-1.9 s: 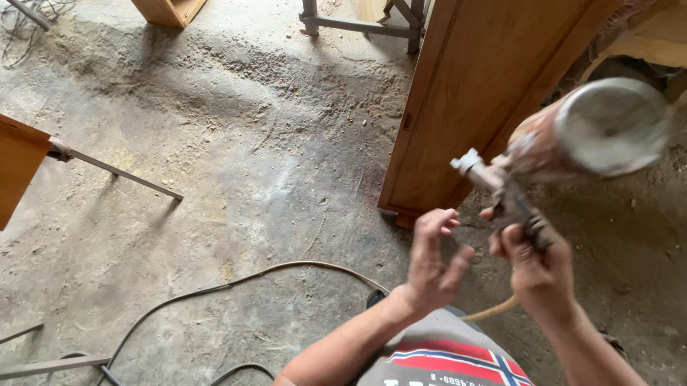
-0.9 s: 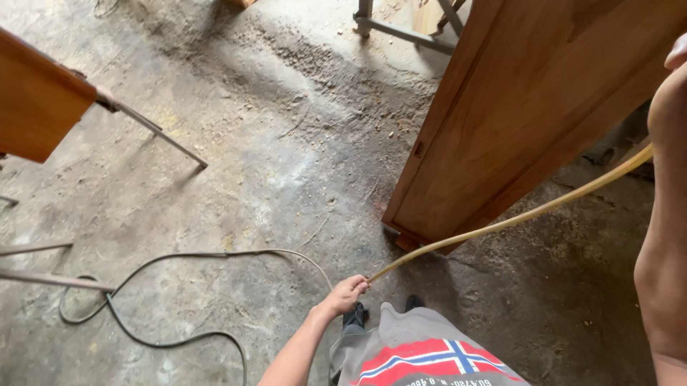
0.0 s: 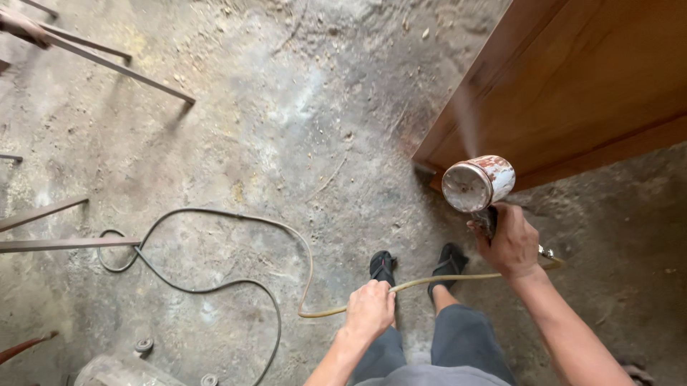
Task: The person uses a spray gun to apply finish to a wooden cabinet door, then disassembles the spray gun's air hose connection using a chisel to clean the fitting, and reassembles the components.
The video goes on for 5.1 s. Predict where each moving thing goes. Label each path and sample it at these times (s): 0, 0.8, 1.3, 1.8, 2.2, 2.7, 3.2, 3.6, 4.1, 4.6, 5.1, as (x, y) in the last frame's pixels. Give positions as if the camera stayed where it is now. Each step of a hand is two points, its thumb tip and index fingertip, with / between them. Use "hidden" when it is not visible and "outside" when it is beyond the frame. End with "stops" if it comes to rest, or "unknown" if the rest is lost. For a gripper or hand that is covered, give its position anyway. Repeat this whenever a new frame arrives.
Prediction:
metal spray gun with paint cup: (479, 191) (462, 200) (540, 222) (415, 229) (456, 254) (463, 264) (563, 276) outside outside (613, 295) (517, 263)
long yellow and gray air hose: (392, 289) (399, 292) (367, 273) (332, 294) (347, 289) (363, 299) (392, 308) (418, 313) (436, 309) (440, 318) (448, 323)
left hand: (394, 294)/(386, 295) (400, 292)/(393, 294) (367, 278)/(362, 278) (332, 294)/(327, 294) (345, 291)/(340, 290) (363, 301)/(356, 299) (393, 311)/(387, 308) (420, 316)/(414, 311) (436, 316)/(430, 311) (440, 322)/(433, 318) (448, 326)/(448, 313)
right hand: (471, 224)/(492, 209) (462, 230)/(475, 220) (484, 236)/(498, 226) (400, 242)/(412, 240) (431, 259)/(443, 262) (443, 278)/(459, 275) (524, 298)/(546, 301) outside outside (579, 310)/(616, 316) (518, 295)/(535, 290)

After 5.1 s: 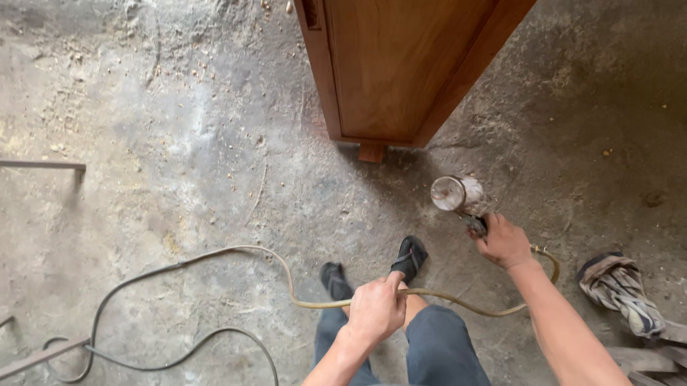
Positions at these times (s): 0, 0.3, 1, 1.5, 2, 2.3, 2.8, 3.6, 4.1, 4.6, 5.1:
metal spray gun with paint cup: (459, 199) (556, 158) hidden hidden hidden hidden hidden hidden outside (373, 156) (377, 162)
long yellow and gray air hose: (401, 292) (397, 292) (211, 269) (88, 183) outside outside (59, 291) (294, 191) (220, 224) (294, 278) (331, 288)
left hand: (402, 295)/(398, 280) (401, 298)/(398, 291) (206, 281)/(205, 264) (89, 192)/(93, 167) unknown
right hand: (472, 231)/(487, 219) (552, 199)/(570, 185) unknown

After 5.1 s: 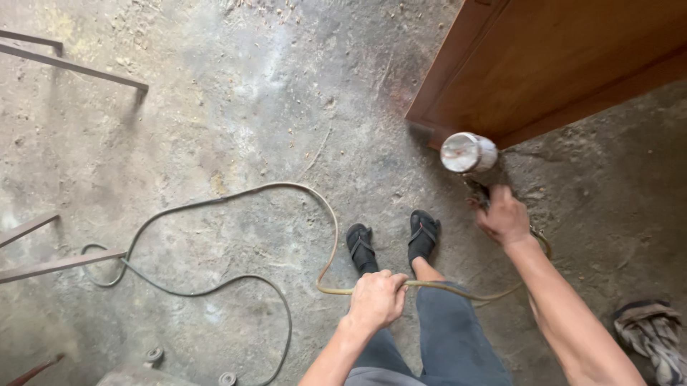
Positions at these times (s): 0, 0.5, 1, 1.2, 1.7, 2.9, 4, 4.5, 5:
metal spray gun with paint cup: (471, 163) outside outside outside (475, 196) hidden (506, 188) (654, 165) outside
long yellow and gray air hose: (406, 283) (422, 284) (448, 277) (443, 273) (440, 274) (476, 269) (459, 282) (489, 281) (486, 274)
left hand: (404, 289)/(404, 283) (422, 294)/(424, 278) (447, 286)/(449, 269) (443, 283)/(443, 270) (442, 279)/(436, 279) (473, 281)/(477, 269) (461, 287)/(455, 284) (489, 292)/(490, 281) (486, 283)/(488, 271)
right hand: (471, 204)/(489, 192) outside outside (635, 166)/outside (475, 226)/(492, 209) unknown

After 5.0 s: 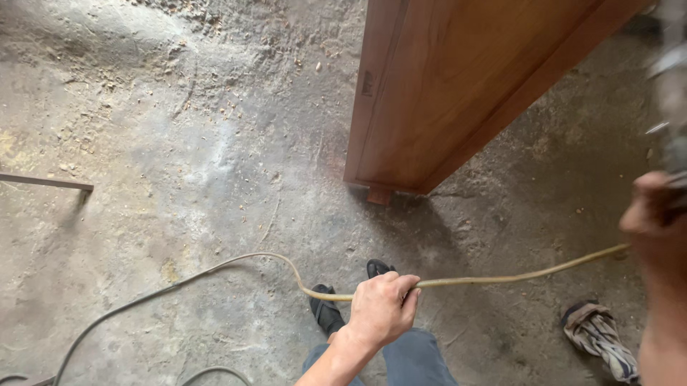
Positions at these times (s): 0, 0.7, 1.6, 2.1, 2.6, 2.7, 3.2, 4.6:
metal spray gun with paint cup: (674, 107) (435, 236) outside (508, 197) (431, 243) (410, 242) (385, 243) (335, 174)
long yellow and gray air hose: (415, 284) (409, 307) (350, 289) (330, 311) (311, 307) (309, 309) (314, 327) (216, 316)
left hand: (417, 292)/(417, 282) (412, 311)/(409, 308) (348, 300)/(350, 289) (331, 316)/(331, 307) (310, 310)/(310, 306) (309, 311)/(308, 307) (315, 330)/(312, 328) (210, 324)/(212, 316)
right hand: (628, 193)/(647, 187) (446, 262)/(458, 250) outside (471, 224)/(479, 224) (407, 255)/(408, 258) (389, 255)/(391, 257) (370, 262)/(380, 262) (309, 217)/(336, 201)

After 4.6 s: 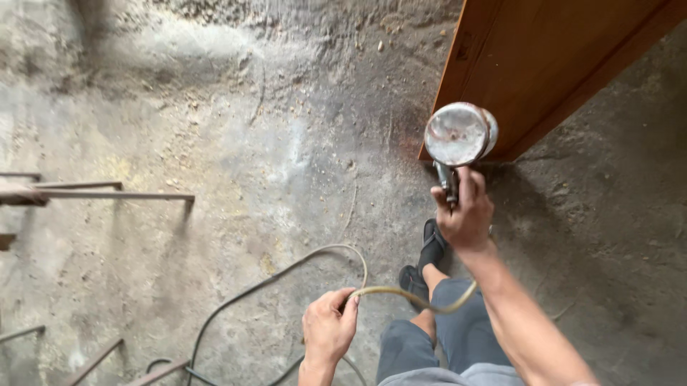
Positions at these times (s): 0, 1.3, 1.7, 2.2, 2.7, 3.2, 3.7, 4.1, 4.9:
metal spray gun with paint cup: (457, 145) hidden outside hidden hidden hidden hidden outside outside
long yellow and gray air hose: (359, 293) (328, 227) (347, 230) (416, 235) outside (594, 351) (493, 273) (383, 314) outside
left hand: (356, 299)/(354, 293) (324, 236)/(327, 221) (347, 237)/(350, 224) (417, 246)/(421, 227) outside (601, 76)/(631, 48) (292, 27)/outside (130, 277)/(108, 272) outside

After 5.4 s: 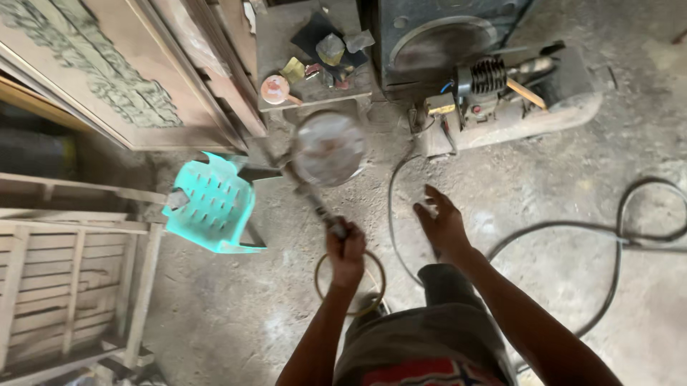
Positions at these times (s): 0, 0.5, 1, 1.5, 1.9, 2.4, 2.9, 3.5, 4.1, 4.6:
metal spray gun with paint cup: (320, 166) (313, 162) (374, 144) (400, 121) (350, 158) (282, 196) (290, 197) (283, 202) (294, 160) (297, 72)
long yellow and gray air hose: (378, 295) (404, 196) (371, 222) (365, 269) (398, 315) (414, 259) (424, 247) (438, 229) (455, 181) (414, 177)
left hand: (358, 234)/(350, 228) (372, 184)/(367, 182) (411, 190)/(406, 187) (426, 219)/(399, 183) (358, 235)/(344, 207) (311, 202)/(317, 199) (321, 199)/(332, 196) (315, 197)/(328, 196) (315, 163)/(320, 170) (303, 72)/(301, 81)
right hand: (416, 210)/(428, 186) (428, 144)/(460, 136) (432, 176)/(431, 153) (383, 192)/(386, 173) (357, 227)/(364, 216) (396, 227)/(377, 198) (419, 199)/(399, 184) (401, 188)/(390, 170) (444, 97)/(442, 97) (422, 124)/(428, 109)

